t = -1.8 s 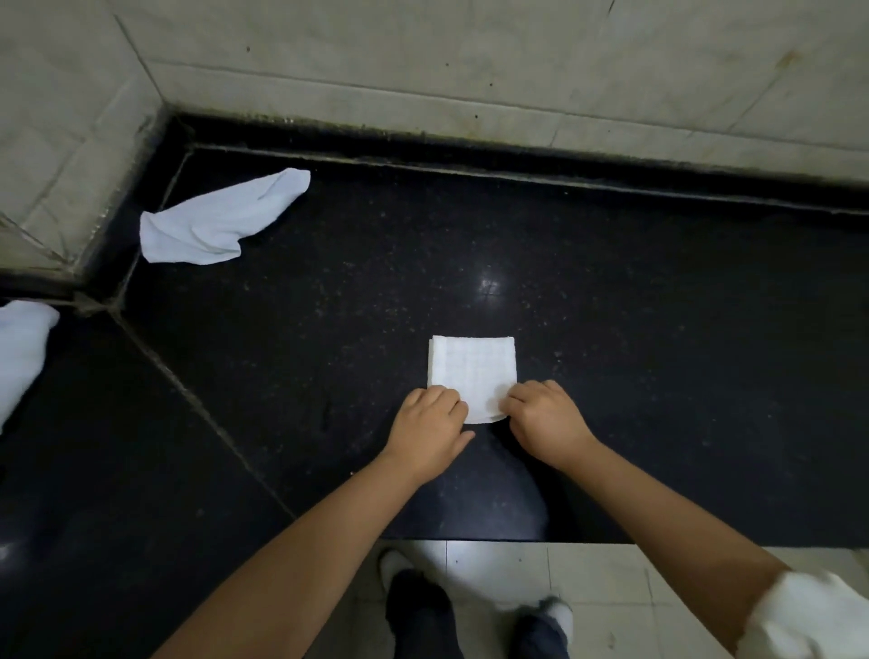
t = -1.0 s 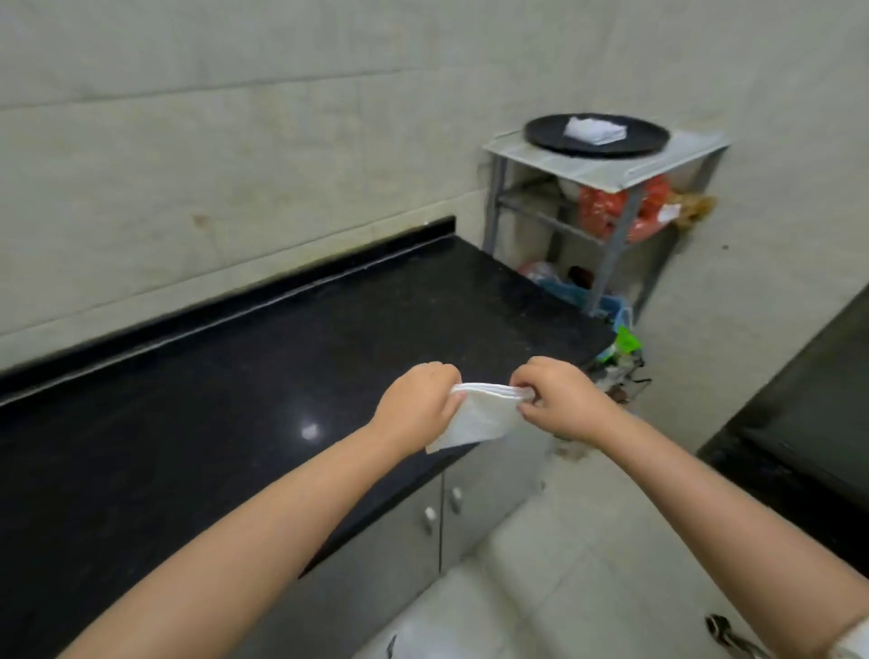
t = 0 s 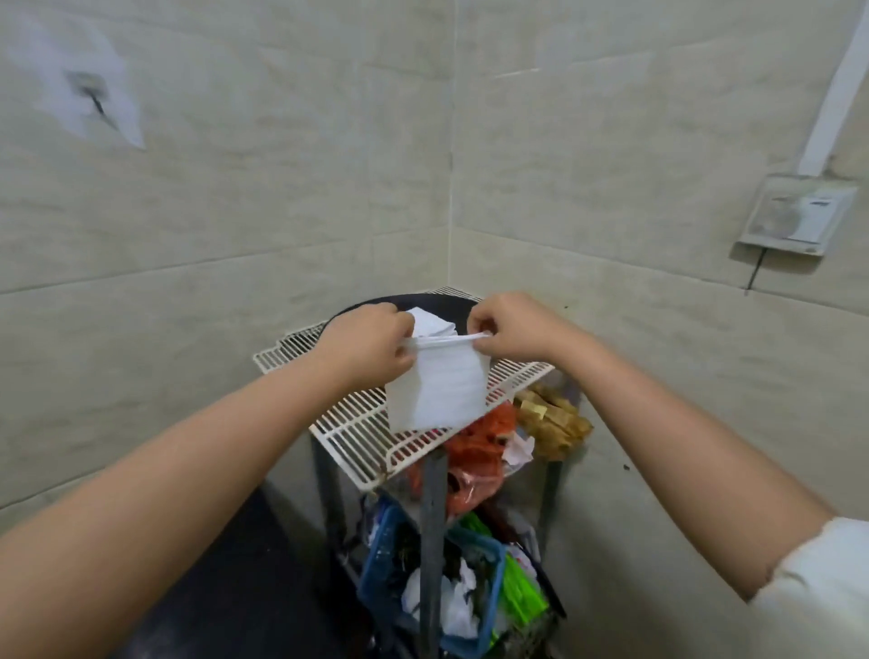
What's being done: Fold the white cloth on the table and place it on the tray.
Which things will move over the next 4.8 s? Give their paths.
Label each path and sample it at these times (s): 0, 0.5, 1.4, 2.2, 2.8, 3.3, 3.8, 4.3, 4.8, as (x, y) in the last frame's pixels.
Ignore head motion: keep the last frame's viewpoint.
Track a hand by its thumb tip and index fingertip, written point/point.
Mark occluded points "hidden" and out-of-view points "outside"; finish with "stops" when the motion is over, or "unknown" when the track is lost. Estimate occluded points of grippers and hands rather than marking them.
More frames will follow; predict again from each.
white cloth: (439, 383) (416, 264) (421, 312) hidden hidden hidden hidden hidden hidden
left hand: (405, 338)/(401, 328) (393, 276)/(392, 272) (386, 319)/(373, 308) unknown
right hand: (479, 336)/(470, 339) (441, 262)/(432, 265) (423, 308)/(416, 309) unknown

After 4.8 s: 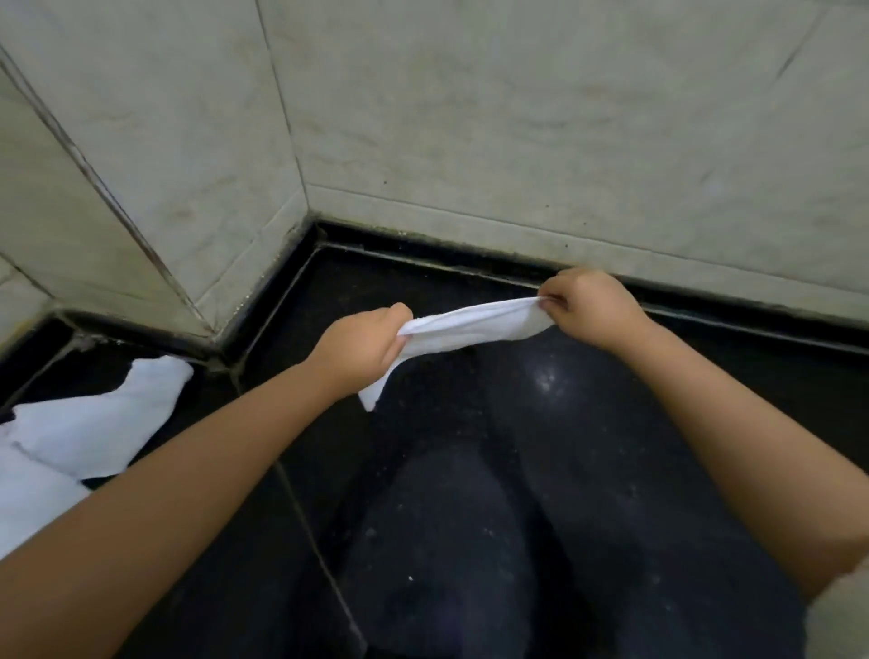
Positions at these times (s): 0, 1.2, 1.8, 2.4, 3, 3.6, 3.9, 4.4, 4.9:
white cloth: (464, 329) (588, 525) (580, 523) (581, 521) (644, 420) (595, 506) (594, 507) (559, 483) (552, 483)
left hand: (417, 329)/(398, 328) (532, 468)/(528, 467) (528, 452)/(529, 441) (532, 445)/(536, 431) (566, 412)/(566, 409) (557, 489)/(541, 464) (559, 492)/(538, 443) (472, 471)/(460, 433) (443, 487)/(435, 448)
right hand: (544, 293)/(537, 292) (703, 513)/(682, 510) (697, 509)/(675, 508) (695, 506)/(676, 498) (782, 476)/(765, 479) (697, 556)/(717, 565) (696, 563)/(700, 572) (531, 523)/(538, 520) (525, 512)/(518, 516)

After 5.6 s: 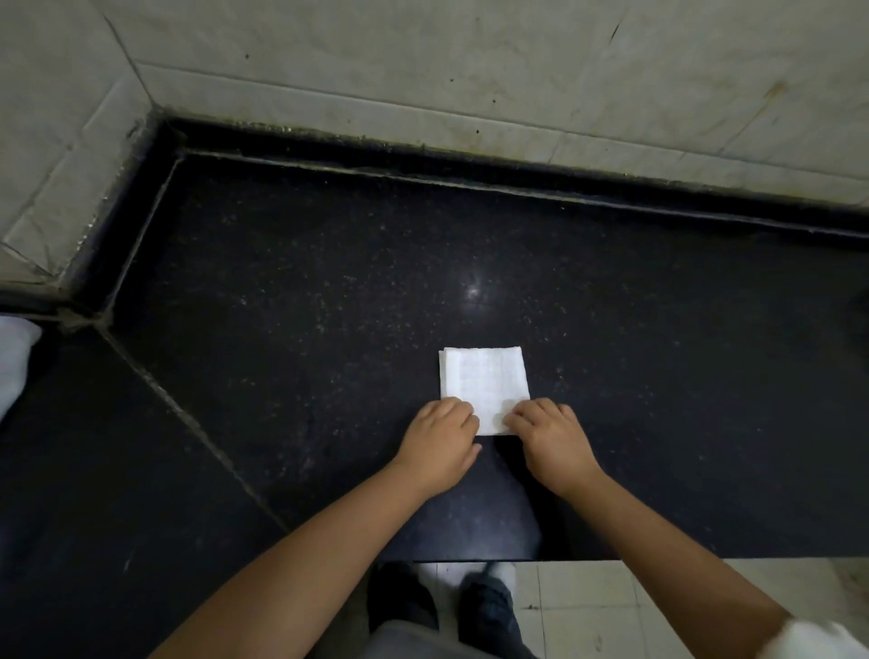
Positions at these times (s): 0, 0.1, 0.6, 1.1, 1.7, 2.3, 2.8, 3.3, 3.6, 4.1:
white cloth: (483, 389) (484, 387) (697, 453) outside outside outside outside outside outside hidden
left hand: (480, 479)/(468, 465) (479, 499)/(464, 468) (652, 442)/(654, 437) outside outside outside outside outside outside outside
right hand: (532, 474)/(516, 447) (529, 449)/(523, 448) (739, 465)/(722, 442) outside outside outside outside outside outside outside

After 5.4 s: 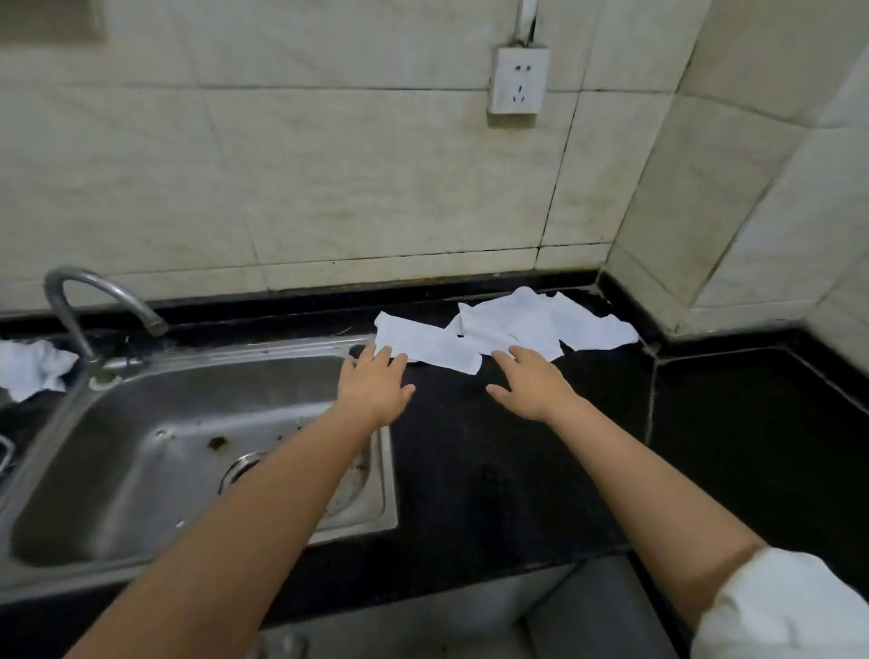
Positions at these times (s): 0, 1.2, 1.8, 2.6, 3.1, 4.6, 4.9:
white cloth: (426, 344) (430, 332) (680, 389) outside outside outside outside
left hand: (412, 379)/(401, 350) (424, 346)/(420, 359) (654, 339)/(656, 349) outside outside outside outside
right hand: (487, 384)/(494, 349) (469, 331)/(466, 335) (756, 349)/(745, 350) outside outside outside outside

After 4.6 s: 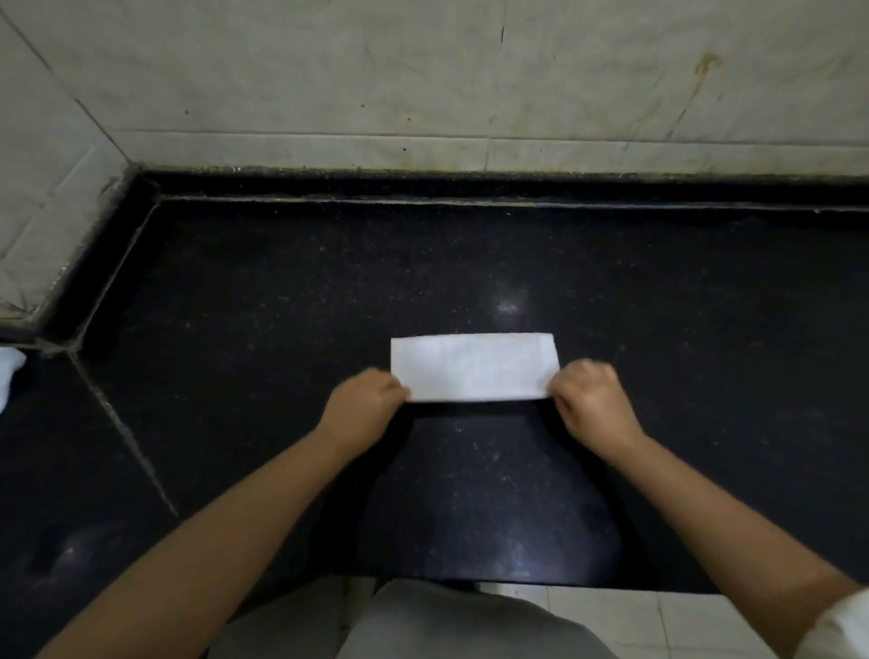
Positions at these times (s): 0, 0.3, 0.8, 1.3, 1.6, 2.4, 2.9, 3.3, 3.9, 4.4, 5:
white cloth: (474, 367) (477, 385) (482, 384) (428, 371) (428, 378) (428, 384) (546, 401) outside outside outside outside
left hand: (393, 405)/(392, 411) (408, 420)/(400, 424) (451, 387)/(432, 343) (376, 381)/(361, 348) (327, 407)/(314, 378) (427, 467)/(413, 448) (518, 373)/(512, 378) outside outside outside outside
right hand: (569, 395)/(560, 406) (546, 416)/(551, 414) (555, 405)/(573, 406) (434, 370)/(438, 371) (417, 447)/(408, 435) (487, 458)/(469, 441) (608, 386)/(591, 370) outside unknown

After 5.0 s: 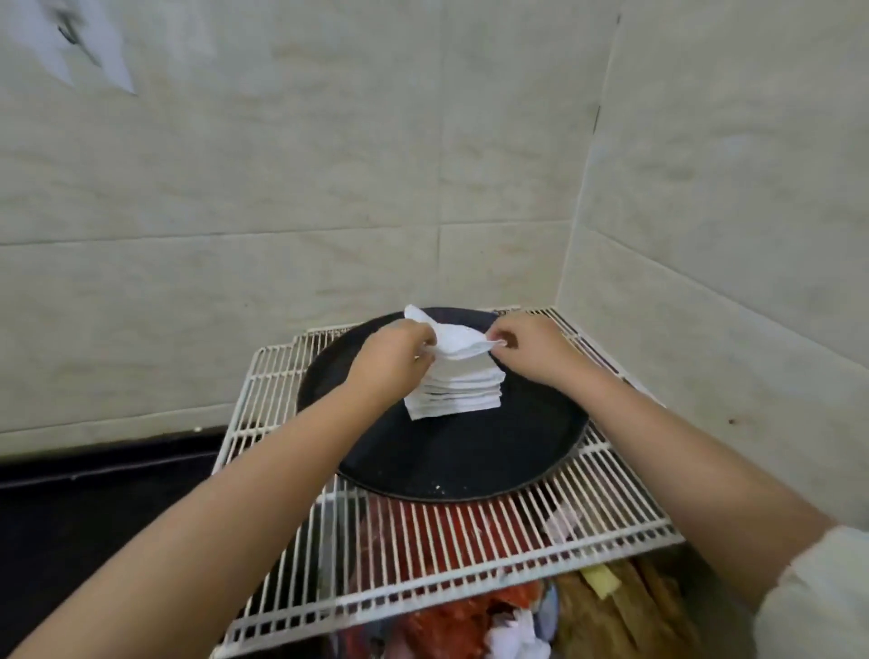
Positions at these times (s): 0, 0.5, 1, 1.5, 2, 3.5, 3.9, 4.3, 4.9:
white cloth: (455, 341) (474, 345) (453, 347) (335, 414) hidden hidden hidden hidden hidden
left hand: (429, 345)/(430, 333) (439, 314)/(427, 329) (411, 335)/(396, 316) outside unknown
right hand: (500, 342)/(491, 341) (483, 352)/(489, 372) (462, 363)/(473, 362) outside unknown

